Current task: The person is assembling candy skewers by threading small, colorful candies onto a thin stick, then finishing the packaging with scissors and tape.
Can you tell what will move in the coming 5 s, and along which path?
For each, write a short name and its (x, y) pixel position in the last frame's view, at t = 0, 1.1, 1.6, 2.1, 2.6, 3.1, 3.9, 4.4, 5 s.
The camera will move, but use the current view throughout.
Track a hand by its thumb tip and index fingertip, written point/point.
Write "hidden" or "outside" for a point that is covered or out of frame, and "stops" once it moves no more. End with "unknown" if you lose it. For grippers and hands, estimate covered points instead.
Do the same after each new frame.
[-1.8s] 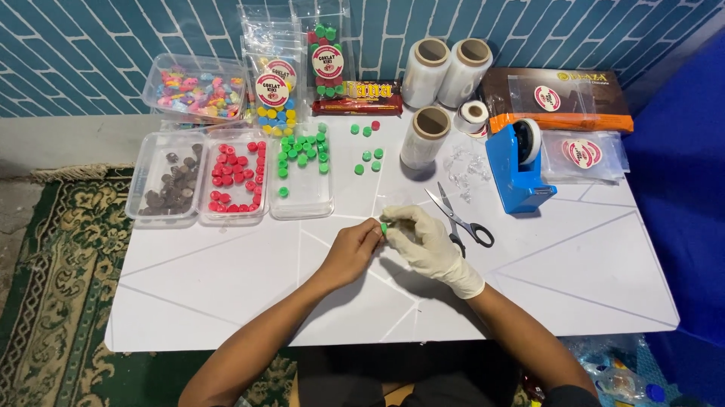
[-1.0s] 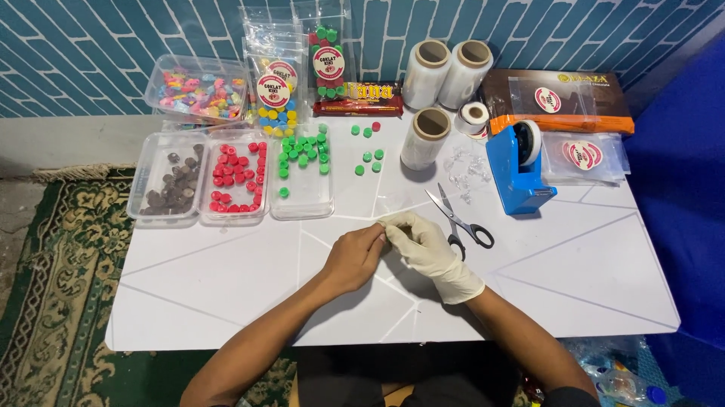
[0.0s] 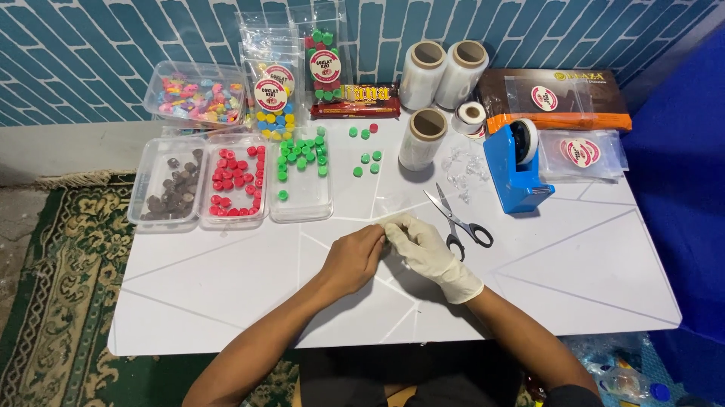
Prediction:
right hand: (389, 228)/(382, 232) (382, 229)/(376, 232) (382, 239)/(379, 217) (381, 242)/(373, 227) (377, 241)/(367, 229) (376, 243)/(366, 231) (390, 234)/(380, 234) (388, 235)/(382, 220) (391, 230)/(387, 237)

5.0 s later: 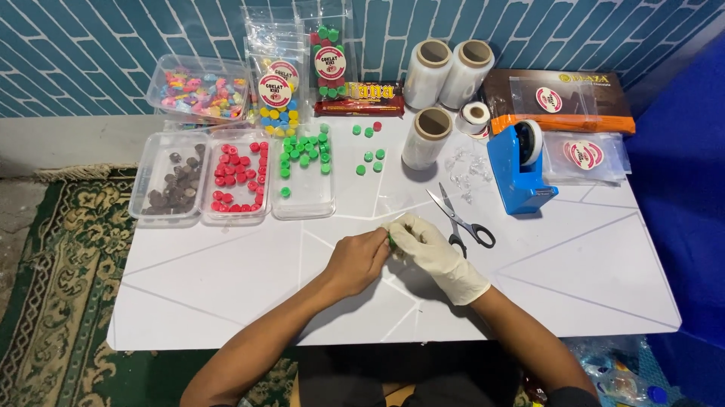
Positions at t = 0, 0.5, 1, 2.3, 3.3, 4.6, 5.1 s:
green round candy in clear wrap: (392, 242) (389, 236) (386, 234) (387, 238) (385, 234) stops
right hand: (394, 229)/(390, 236) (390, 225)/(384, 231) (389, 235)/(385, 220) (390, 233)/(388, 230) (393, 231)/(385, 229) stops

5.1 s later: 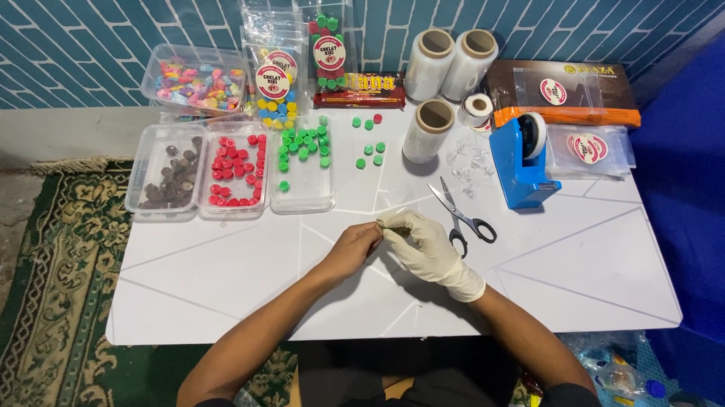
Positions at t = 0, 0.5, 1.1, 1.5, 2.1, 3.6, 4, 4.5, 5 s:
scrap of clear plastic wrap: hidden hidden hidden hidden (370, 215) (379, 212) (387, 218) (474, 168) hidden
left hand: (379, 234)/(377, 245) (378, 232)/(375, 243) (379, 232)/(375, 243) (378, 231)/(373, 240) (362, 219)/(362, 233) (373, 214)/(372, 209) (384, 225)/(386, 218) (388, 246)/(381, 232) (388, 234)/(386, 224)
right hand: (384, 231)/(381, 223) (382, 237)/(374, 218) (383, 239)/(373, 225) (379, 238)/(377, 217) (390, 222)/(385, 205) (386, 236)/(383, 223) (391, 220)/(387, 211) (474, 173)/(481, 166) (551, 164)/(550, 179)

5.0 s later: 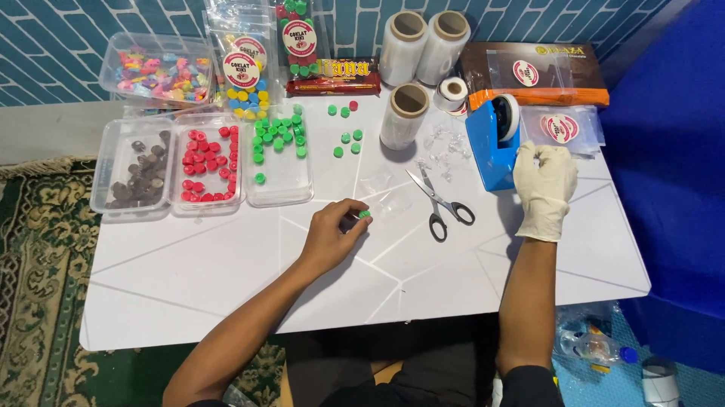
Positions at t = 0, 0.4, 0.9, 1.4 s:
small piece of clear tape: hidden (515, 155) (521, 167) (518, 183)
right hand: (525, 145)/(525, 160) (516, 145)/(513, 155) (535, 158)/(526, 163) (526, 176)/(516, 181)

